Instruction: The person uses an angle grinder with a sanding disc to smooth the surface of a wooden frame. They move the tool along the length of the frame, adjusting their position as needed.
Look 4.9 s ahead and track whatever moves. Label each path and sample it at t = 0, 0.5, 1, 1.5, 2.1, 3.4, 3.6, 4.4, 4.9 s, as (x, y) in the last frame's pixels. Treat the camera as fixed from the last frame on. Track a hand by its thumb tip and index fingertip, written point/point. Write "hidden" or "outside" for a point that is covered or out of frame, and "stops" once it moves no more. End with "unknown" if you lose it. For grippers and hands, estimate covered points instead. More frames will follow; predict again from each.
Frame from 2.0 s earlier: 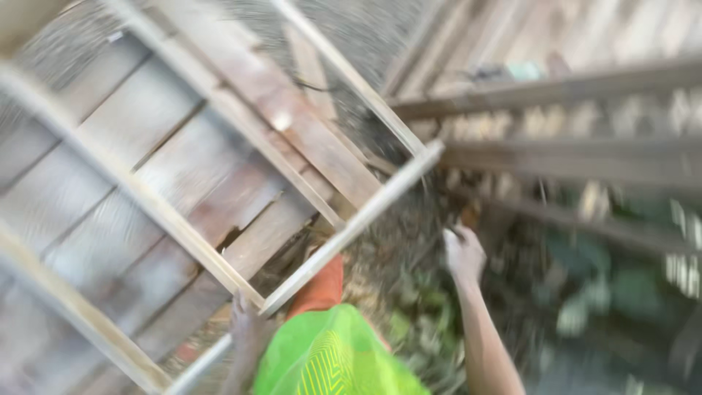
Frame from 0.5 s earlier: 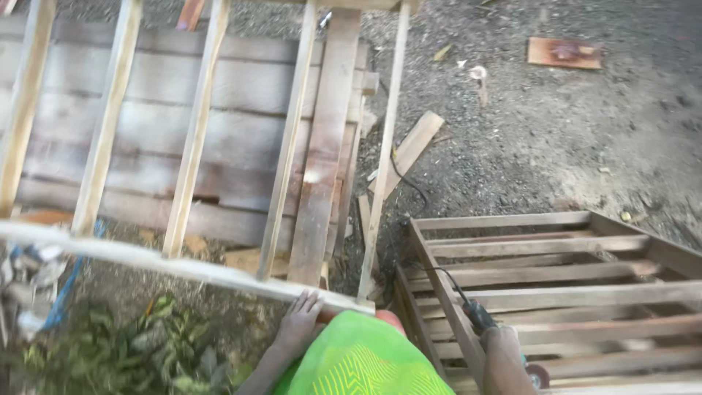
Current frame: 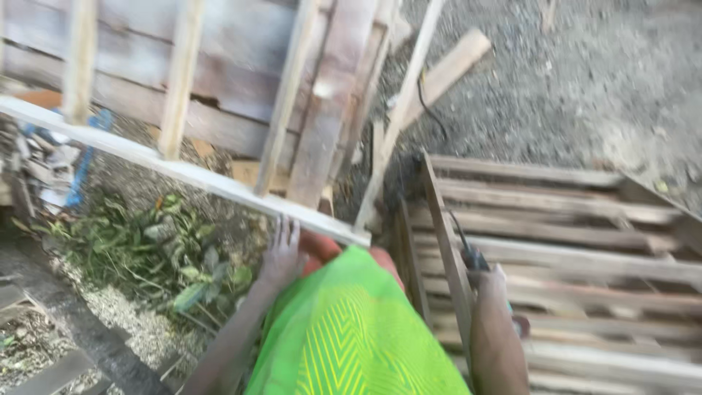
green angle grinder with sanding disc: (494, 294) (502, 298) (500, 255) (305, 331) (367, 271) (363, 242) (331, 241) (313, 241) (336, 232)
left hand: (304, 246)/(293, 210) (305, 260)/(293, 223) (330, 266)/(321, 237) (382, 298)/(360, 241) (406, 322)/(426, 293) (365, 295)/(379, 280) (334, 282)/(349, 270) (320, 251)/(334, 246) (331, 248)/(342, 243)
right hand: (502, 233)/(494, 234) (509, 246)/(500, 245) (481, 242)/(479, 241) (376, 275)/(398, 253) (495, 250)/(481, 210) (365, 263)/(398, 240) (335, 266)/(369, 242) (309, 256)/(340, 244) (320, 258)/(356, 248)

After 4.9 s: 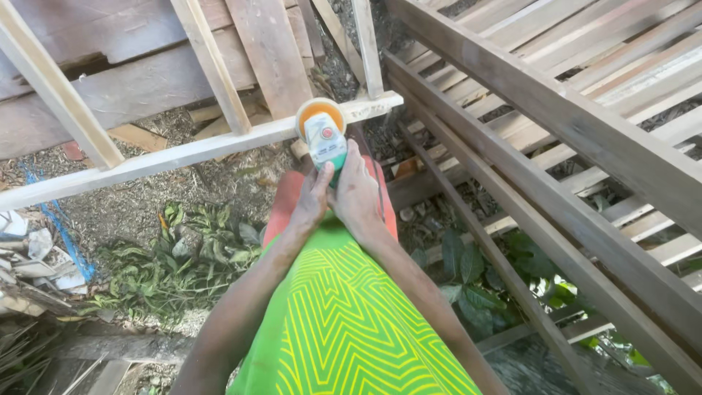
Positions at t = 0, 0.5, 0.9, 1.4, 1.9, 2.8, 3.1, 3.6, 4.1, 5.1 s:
green angle grinder with sanding disc: (326, 143) (365, 141) (373, 133) (372, 131) (390, 132) (194, 167) (275, 156) (328, 145) (154, 171) (105, 180)
left hand: (334, 168)/(341, 157) (365, 161)/(370, 156) (369, 158)/(374, 151) (366, 156)/(372, 152) (385, 161)/(386, 156) (202, 193)/(221, 178) (282, 182)/(293, 168) (328, 181)/(332, 173) (159, 199)/(178, 184) (115, 202)/(141, 189)
right hand: (332, 185)/(358, 144) (355, 164)/(382, 141) (356, 166)/(391, 137) (358, 165)/(389, 141) (373, 158)/(406, 138) (215, 207)/(221, 159) (276, 193)/(298, 155) (311, 188)/(346, 160) (154, 214)/(176, 174) (91, 210)/(106, 186)

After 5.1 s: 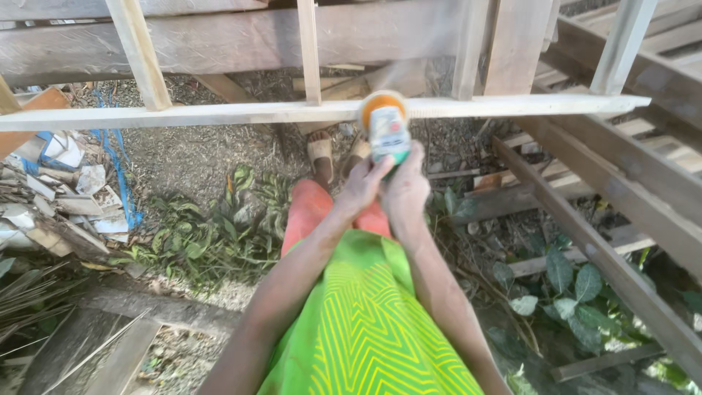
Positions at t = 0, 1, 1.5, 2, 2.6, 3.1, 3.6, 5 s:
green angle grinder with sanding disc: (388, 134) (335, 129) (400, 145) (508, 146) (642, 136) (632, 125) (554, 134) (208, 140)
left hand: (388, 158)/(391, 151) (329, 153)/(340, 151) (399, 166)/(405, 161) (509, 168)/(502, 166) (643, 157)/(603, 164) (621, 157)/(593, 150) (437, 159)/(435, 119) (211, 160)/(232, 150)
right hand: (379, 161)/(409, 140) (329, 159)/(354, 132) (397, 174)/(426, 152) (496, 171)/(536, 156) (627, 153)/(662, 154) (636, 148)/(645, 144) (530, 164)/(577, 143) (216, 164)/(225, 145)

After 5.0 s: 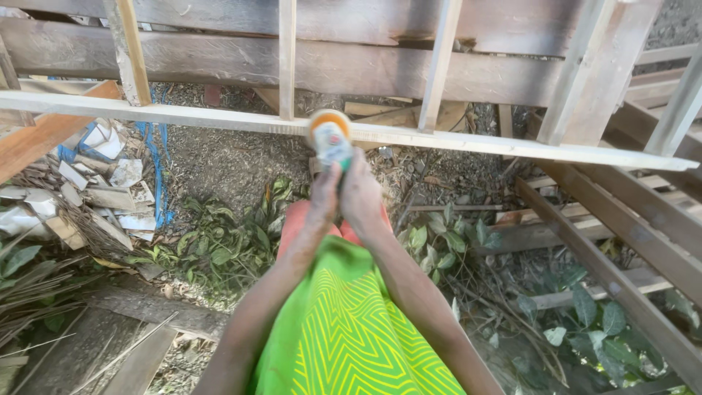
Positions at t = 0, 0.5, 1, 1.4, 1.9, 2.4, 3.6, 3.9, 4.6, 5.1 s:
green angle grinder with sanding disc: (332, 145) (388, 164) (254, 148) (204, 149) (124, 167) outside outside outside outside outside
left hand: (333, 164)/(341, 157) (391, 184)/(393, 185) (260, 171)/(277, 164) (205, 162)/(225, 158) (123, 187)/(150, 176) outside/(40, 162) outside outside outside outside
right hand: (342, 168)/(351, 151) (374, 191)/(403, 178) (256, 181)/(276, 155) (198, 168)/(217, 143) (133, 190)/(148, 151) (29, 189)/(40, 141) outside outside outside outside

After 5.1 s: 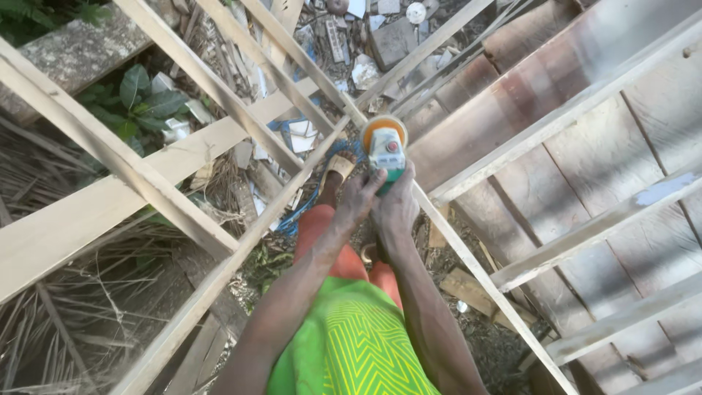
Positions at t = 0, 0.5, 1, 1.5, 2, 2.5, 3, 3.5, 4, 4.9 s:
green angle grinder with sanding disc: (386, 151) (361, 122) (354, 124) (363, 132) (321, 102) (372, 142) (335, 106) (350, 134) (349, 132) (416, 211)
left hand: (383, 168)/(388, 169) (354, 146)/(362, 142) (348, 142)/(355, 143) (354, 153)/(362, 152) (312, 122)/(325, 127) (361, 165)/(367, 170) (320, 122)/(330, 127) (341, 149)/(347, 150) (332, 147)/(338, 147) (407, 229)/(406, 227)
right hand: (372, 173)/(407, 157) (343, 155)/(386, 132) (335, 154)/(378, 125) (339, 162)/(384, 138) (303, 138)/(344, 113) (354, 167)/(391, 159) (313, 138)/(354, 119) (330, 159)/(371, 147) (325, 159)/(370, 145) (394, 230)/(433, 233)

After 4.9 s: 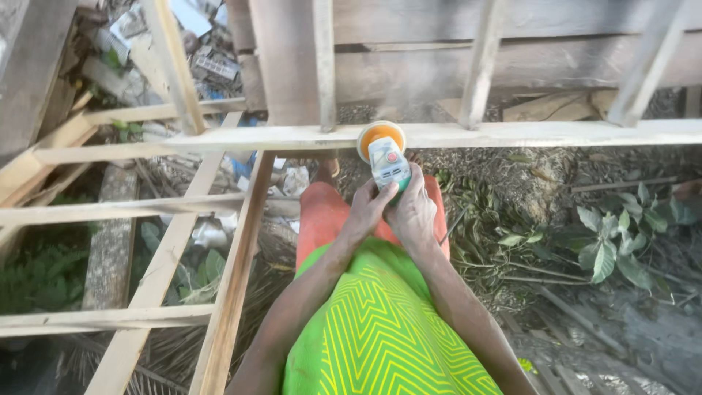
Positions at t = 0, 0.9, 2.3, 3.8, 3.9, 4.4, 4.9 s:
green angle grinder with sanding disc: (386, 161) (278, 152) (382, 159) (525, 159) (489, 165) (462, 155) (400, 163)
left hand: (396, 185)/(399, 179) (280, 176)/(298, 169) (387, 186)/(389, 177) (514, 182)/(496, 177) (481, 183)/(468, 176) (455, 176)/(451, 172) (397, 185)/(406, 176)
right hand: (386, 199)/(418, 163) (294, 186)/(308, 149) (384, 188)/(410, 168) (518, 182)/(528, 179) (494, 186)/(505, 179) (466, 185)/(483, 172) (410, 191)/(426, 172)

